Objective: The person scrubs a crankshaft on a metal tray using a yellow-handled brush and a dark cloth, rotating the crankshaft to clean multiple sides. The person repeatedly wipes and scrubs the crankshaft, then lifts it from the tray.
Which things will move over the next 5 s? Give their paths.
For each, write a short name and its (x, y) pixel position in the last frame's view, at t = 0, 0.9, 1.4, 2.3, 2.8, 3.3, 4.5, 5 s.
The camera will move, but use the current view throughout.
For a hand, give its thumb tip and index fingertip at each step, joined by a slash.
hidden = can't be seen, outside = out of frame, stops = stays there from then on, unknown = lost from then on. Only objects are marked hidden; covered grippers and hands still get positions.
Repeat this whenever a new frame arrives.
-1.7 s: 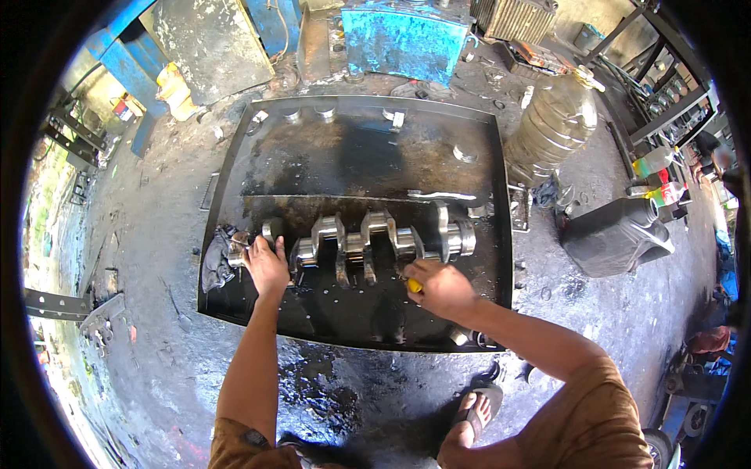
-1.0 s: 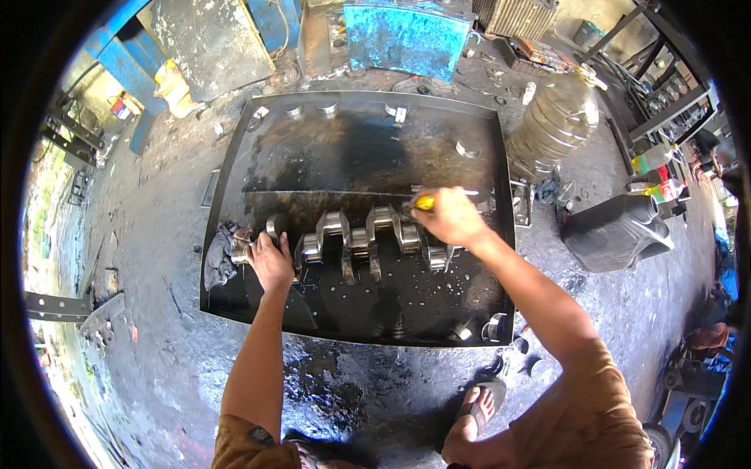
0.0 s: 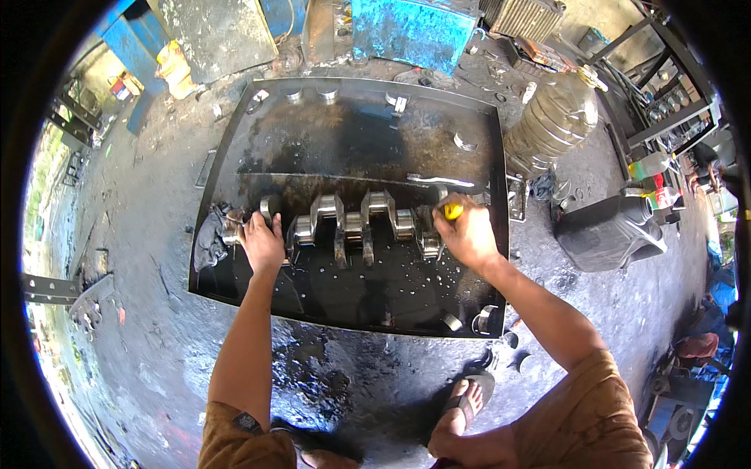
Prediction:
yellow-handled brush: (447, 215) (461, 234) (472, 262) (485, 227) (466, 233) (486, 219) (460, 226) (470, 243)
right hand: (437, 220)/(444, 216) (462, 240)/(462, 234) (466, 261)/(471, 256) (479, 237)/(485, 234) (467, 244)/(471, 239) (479, 228)/(486, 225) (459, 244)/(460, 233) (468, 255)/(464, 243)

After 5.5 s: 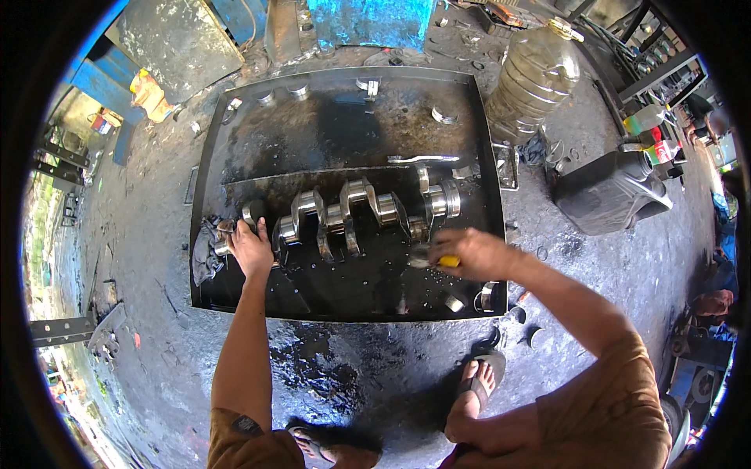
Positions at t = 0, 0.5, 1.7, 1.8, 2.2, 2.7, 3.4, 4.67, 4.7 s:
yellow-handled brush: (437, 258) (442, 254) (376, 243) (392, 195) (386, 166) (395, 147) (394, 165) (446, 170) (445, 180)
right hand: (449, 267)/(433, 256) (470, 268)/(445, 255) (383, 252)/(375, 238) (395, 210)/(391, 197) (381, 171)/(394, 156) (387, 160)/(397, 142) (394, 166)/(401, 154) (441, 173)/(458, 173) (443, 179)/(456, 178)

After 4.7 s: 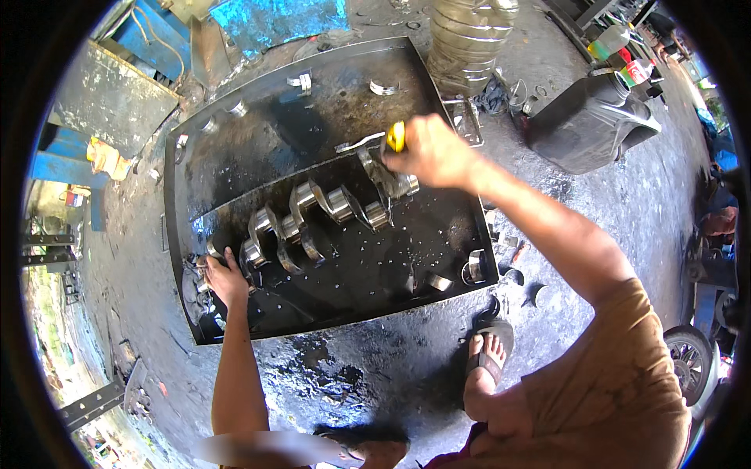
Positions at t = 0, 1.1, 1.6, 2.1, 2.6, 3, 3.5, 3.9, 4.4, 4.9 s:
steel crankshaft: (291, 225) (275, 214) (276, 213) (278, 213) (278, 215) (281, 214) (282, 213) (283, 218) (292, 224) (292, 224)
yellow-handled brush: (391, 154) (416, 191) (432, 172) (422, 149) (408, 125) (424, 140) (438, 176) (430, 212) (430, 202) (362, 244)
left hand: (226, 248)/(215, 258) (214, 249)/(200, 249) (214, 251)/(200, 249) (213, 252)/(198, 250) (214, 255)/(199, 255) (217, 253)/(198, 254) (217, 254)/(202, 255) (220, 254)/(200, 255) (271, 294)/(263, 294) (277, 282)/(279, 285)
right hand: (387, 153)/(404, 148) (421, 206)/(420, 190) (434, 189)/(427, 176) (423, 158)/(417, 144) (400, 136)/(396, 129) (415, 143)/(411, 140) (438, 167)/(440, 171) (426, 214)/(438, 210) (422, 207)/(424, 195) (363, 257)/(358, 233)

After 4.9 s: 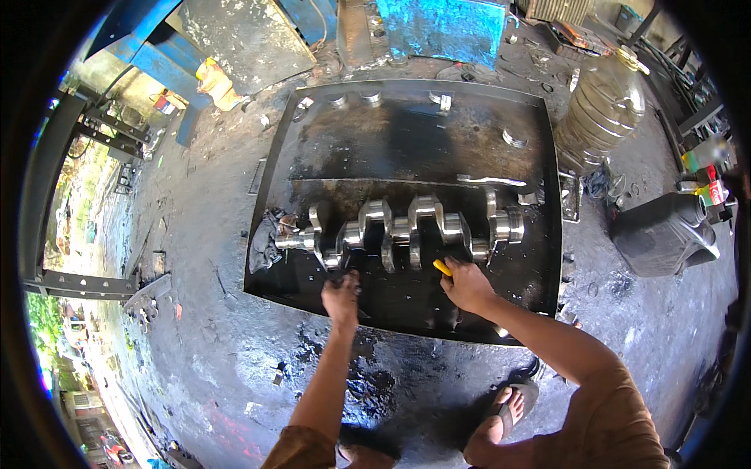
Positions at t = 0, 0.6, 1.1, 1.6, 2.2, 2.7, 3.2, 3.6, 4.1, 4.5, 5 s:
steel crankshaft: (400, 230) (401, 228) (399, 276) (397, 255) (391, 226) (387, 218) (396, 216) stops
yellow-handled brush: (446, 272) (449, 300) (457, 333) (479, 278) (485, 290) (463, 278) (477, 266) (536, 204) (511, 161) (490, 162) (515, 152)
left hand: (351, 274)/(351, 277) (405, 266)/(393, 241) (398, 293)/(398, 298) (378, 226)/(368, 222) (376, 189)/(375, 185) (370, 182)/(367, 178) (372, 205)/(358, 197) (380, 202)/(365, 201) stops
right hand: (442, 284)/(446, 261) (406, 273)/(429, 233) (399, 306)/(424, 298) (419, 233)/(431, 210) (496, 292)/(501, 272) (459, 283)/(466, 273) (477, 272)/(481, 262) (524, 208)/(527, 201) (508, 162)/(511, 157) (491, 156)/(497, 157) (501, 152)/(508, 154)

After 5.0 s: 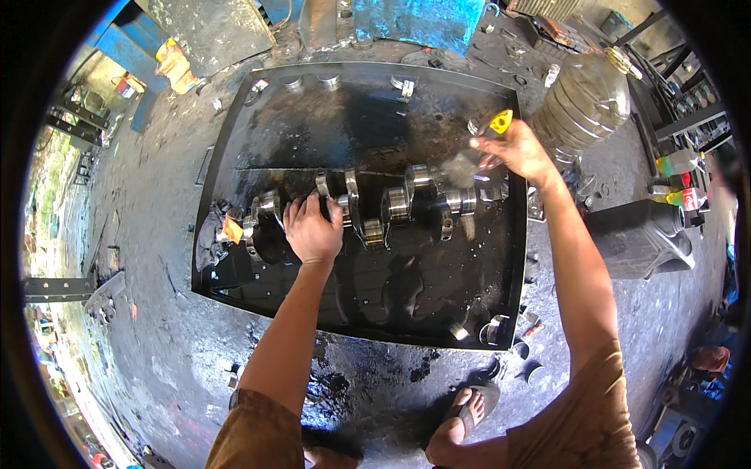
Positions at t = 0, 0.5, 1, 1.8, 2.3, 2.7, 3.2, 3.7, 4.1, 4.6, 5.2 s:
yellow-handled brush: (481, 145) (415, 237) (404, 171) (410, 243) (409, 246) (397, 283) (380, 164) (377, 236) (393, 273) (361, 248) (343, 172)
left hand: (329, 200)/(315, 193) (331, 197)/(317, 194) (332, 198)/(318, 190) (335, 198)/(321, 191) (338, 199)/(322, 190) (324, 236)/(310, 211) (257, 263)/(240, 257) (262, 213)/(254, 203) (283, 216)/(262, 196) (286, 193)/(276, 195) (289, 194)/(279, 195)
right hand: (465, 145)/(473, 147) (410, 250)/(418, 240) (404, 173)/(407, 165) (408, 255)/(409, 246) (410, 264)/(410, 255) (397, 283)/(400, 273) (372, 171)/(374, 167) (375, 243)/(374, 231) (397, 279)/(394, 270) (356, 254)/(358, 248) (336, 171)/(346, 167)

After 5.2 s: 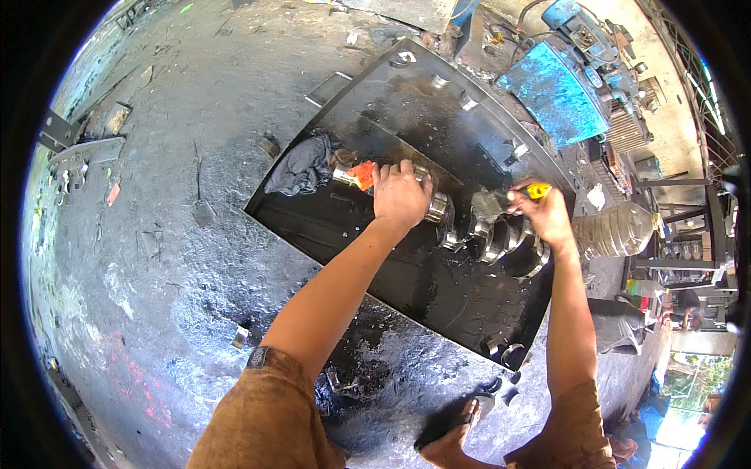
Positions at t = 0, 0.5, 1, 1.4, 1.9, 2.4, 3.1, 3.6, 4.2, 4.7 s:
steel crankshaft: (467, 224) (466, 221) (464, 219) (466, 224) (466, 220) (461, 220) stops
yellow-handled brush: (510, 200) (472, 244) (465, 229) (433, 284) (462, 150) (429, 161) (463, 186) (424, 150) (404, 143) (409, 253)
left hand: (427, 178)/(406, 170) (431, 178)/(406, 164) (437, 174)/(412, 160) (384, 175)/(374, 158) (375, 173)/(366, 155) (379, 176)/(368, 159) (382, 176)/(372, 159) (382, 176)/(372, 164) (378, 171)/(351, 146) (345, 173)/(327, 166)
right hand: (508, 197)/(511, 197) (472, 245)/(473, 242) (460, 232)/(465, 225) (432, 279)/(435, 277) (459, 146)/(461, 145) (427, 160)/(429, 161) (452, 193)/(454, 188) (417, 144)/(422, 145) (395, 142)/(404, 143) (409, 257)/(419, 254)

